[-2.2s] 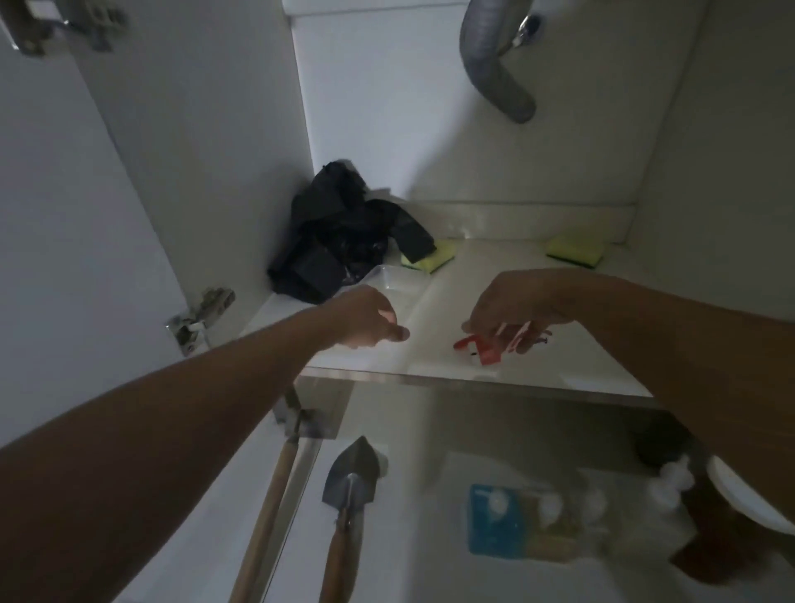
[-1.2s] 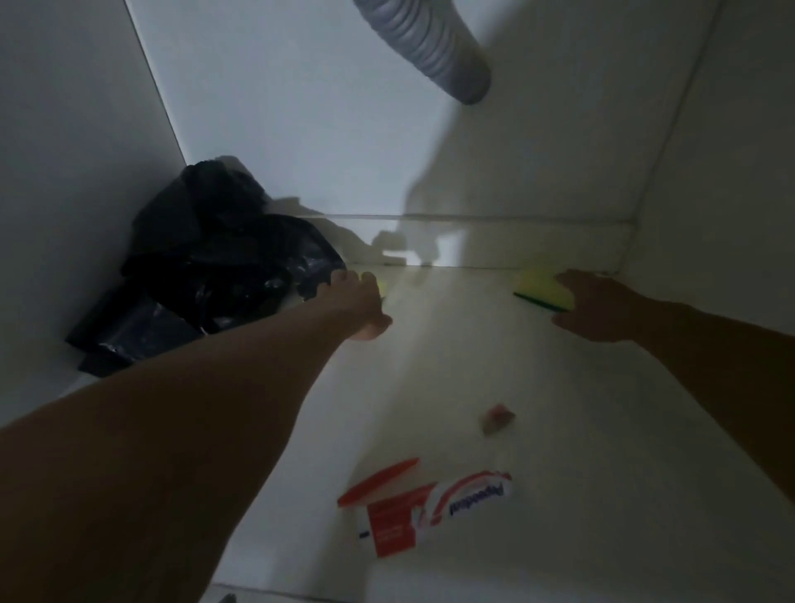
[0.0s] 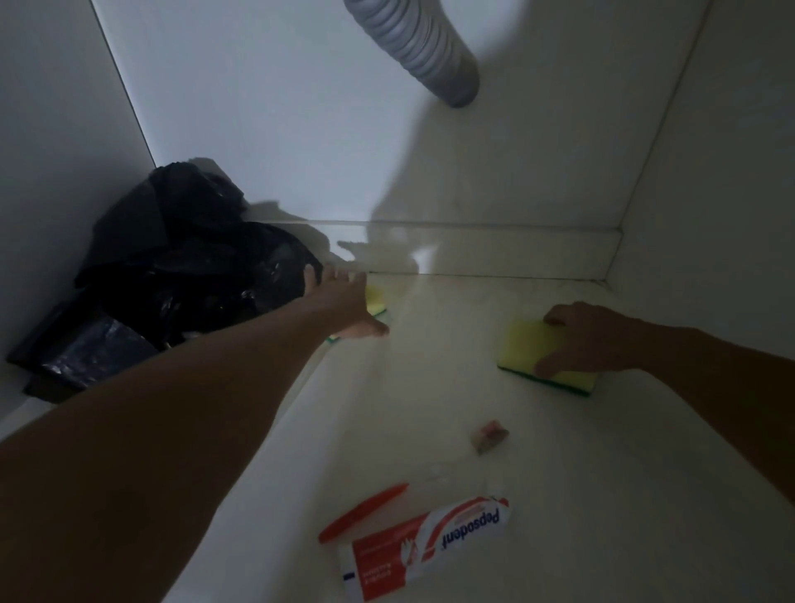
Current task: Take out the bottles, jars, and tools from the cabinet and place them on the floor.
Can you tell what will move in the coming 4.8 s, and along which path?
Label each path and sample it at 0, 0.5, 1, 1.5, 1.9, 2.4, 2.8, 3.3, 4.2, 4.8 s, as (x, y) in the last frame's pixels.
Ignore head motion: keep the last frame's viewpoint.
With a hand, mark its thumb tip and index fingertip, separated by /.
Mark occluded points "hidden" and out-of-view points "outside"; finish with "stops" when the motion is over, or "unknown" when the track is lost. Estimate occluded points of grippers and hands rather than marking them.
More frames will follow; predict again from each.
yellow sponge with green scouring pad: (368, 305) (403, 320) (336, 317) (190, 513) outside outside outside outside outside outside
yellow sponge with green scouring pad: (544, 357) (568, 372) (530, 370) outside outside outside outside outside outside outside
left hand: (387, 330)/(358, 270) (431, 346)/(424, 280) (433, 354)/(361, 256) outside/(175, 531) outside outside outside outside outside outside
right hand: (530, 371)/(544, 315) (562, 391)/(559, 325) (510, 395)/(540, 342) outside outside outside outside outside outside outside

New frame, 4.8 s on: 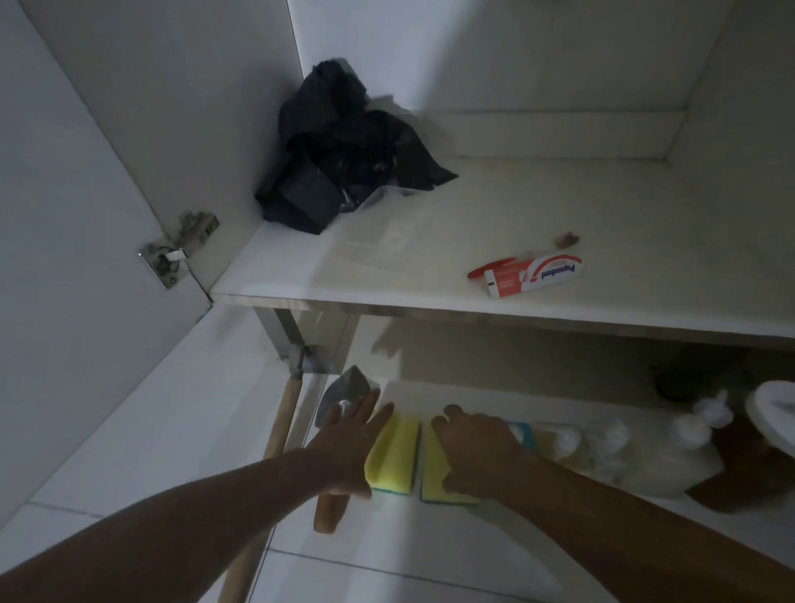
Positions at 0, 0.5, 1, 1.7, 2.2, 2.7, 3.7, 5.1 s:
red and clear toothbrush: (522, 257) (522, 257) (513, 259) (531, 312) (517, 601) (532, 602) outside outside
Pepsodent toothpaste tube: (533, 275) (533, 275) (554, 292) (641, 425) outside (558, 596) outside outside
transparent plastic box: (388, 224) (388, 224) (388, 224) (388, 224) (388, 224) (388, 224) (384, 226) (647, 589)
left hand: (372, 488)/(393, 396) (416, 301)/(415, 290) (493, 239)/(499, 230) (515, 316)/(516, 322) outside outside/(506, 595) (343, 215)/(332, 232) (603, 591)/(558, 523)
right hand: (451, 477)/(444, 433) (500, 270)/(495, 255) (545, 250)/(555, 265) (624, 424)/(618, 400) (586, 602)/(598, 601) (549, 570)/(570, 567) (415, 226)/(421, 213) (704, 580)/(708, 556)

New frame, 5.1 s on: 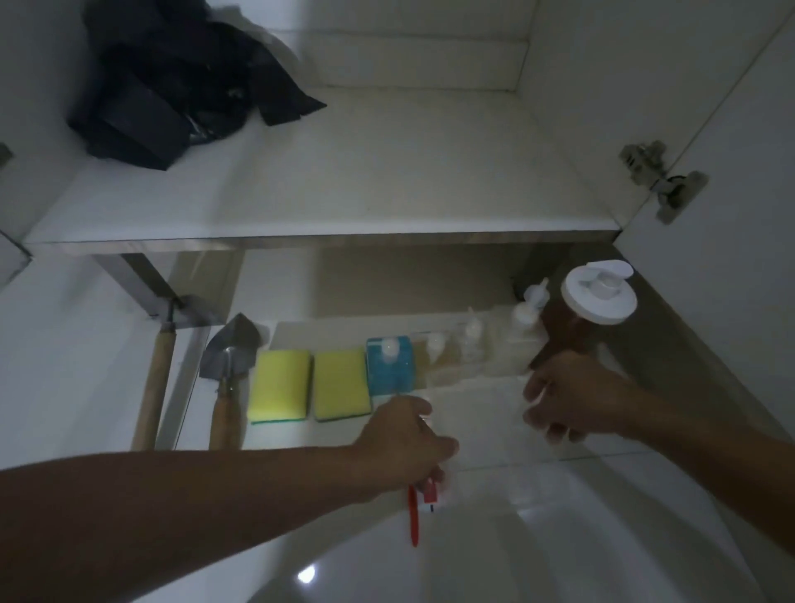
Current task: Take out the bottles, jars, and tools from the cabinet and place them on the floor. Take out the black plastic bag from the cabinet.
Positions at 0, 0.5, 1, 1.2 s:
transparent plastic box: (487, 435) (494, 442) (474, 410) hidden
left hand: (456, 445)/(428, 408) (466, 464)/(439, 424) (320, 205)/(311, 188) (230, 147)/(192, 120)
right hand: (526, 419)/(531, 403) (522, 427)/(538, 431) (375, 207)/(388, 201) (300, 147)/(317, 139)

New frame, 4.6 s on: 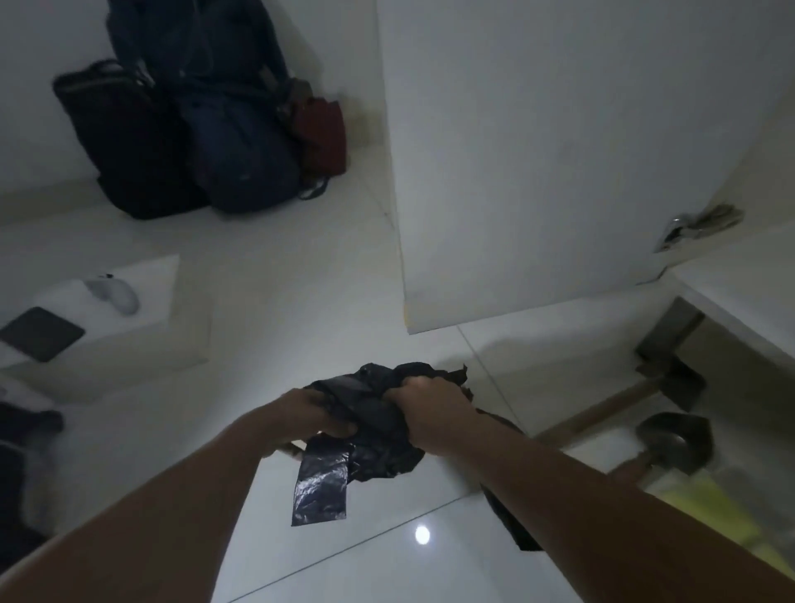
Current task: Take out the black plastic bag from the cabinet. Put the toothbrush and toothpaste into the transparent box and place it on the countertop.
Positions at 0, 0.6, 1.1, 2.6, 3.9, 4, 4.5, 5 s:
black plastic bag: (375, 425) (286, 426) (281, 432) hidden hidden hidden hidden hidden
left hand: (351, 435)/(345, 422) (249, 458)/(244, 440) (224, 466)/(208, 463) outside outside outside outside outside
right hand: (402, 415)/(387, 403) (294, 466)/(287, 398) (306, 461)/(307, 383) unknown

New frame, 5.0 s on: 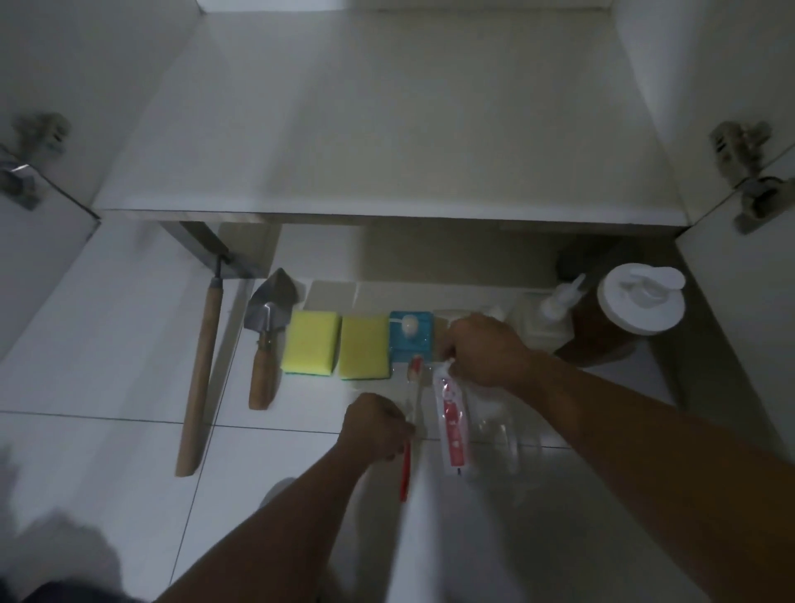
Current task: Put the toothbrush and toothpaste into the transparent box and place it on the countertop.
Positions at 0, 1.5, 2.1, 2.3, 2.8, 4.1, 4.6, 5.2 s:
red and clear toothbrush: (411, 430) (479, 421) (316, 231) (132, 66) hidden hidden hidden hidden
Pepsodent toothpaste tube: (452, 419) (488, 441) (329, 258) (150, 110) hidden hidden hidden hidden
transparent plastic box: (491, 435) (491, 435) (306, 251) (74, 67) hidden hidden hidden hidden
left hand: (411, 429)/(406, 434) (439, 421)/(434, 408) (227, 226)/(236, 227) outside/(14, 63) unknown
right hand: (454, 361)/(441, 349) (529, 420)/(527, 411) (396, 220)/(402, 196) (235, 15)/outside unknown

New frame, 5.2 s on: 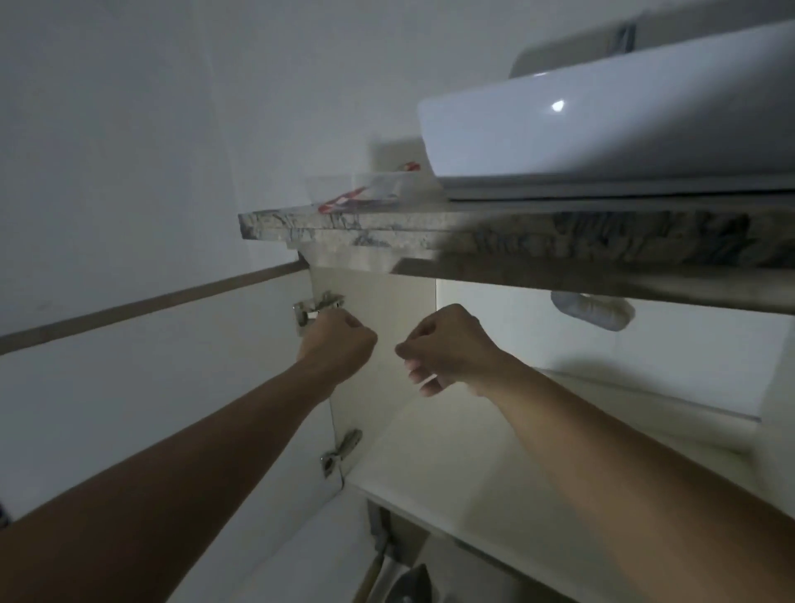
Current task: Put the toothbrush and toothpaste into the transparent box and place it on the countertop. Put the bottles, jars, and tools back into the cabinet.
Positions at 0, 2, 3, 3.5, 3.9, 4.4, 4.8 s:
amber soap bottle with wide white pump lid: hidden outside (751, 536) (731, 490) (731, 462) (734, 434) (732, 426)
left hand: (362, 336)/(365, 338) outside (720, 471)/(721, 463) (733, 491)/(738, 472) (735, 523)/(722, 506) (740, 505)/(719, 468) (734, 494)/(712, 456)
right hand: (404, 350)/(408, 356) outside (763, 537)/(791, 501) (763, 494)/(782, 469) (762, 453)/(772, 442) (754, 419)/(768, 409) (753, 414)/(767, 401)

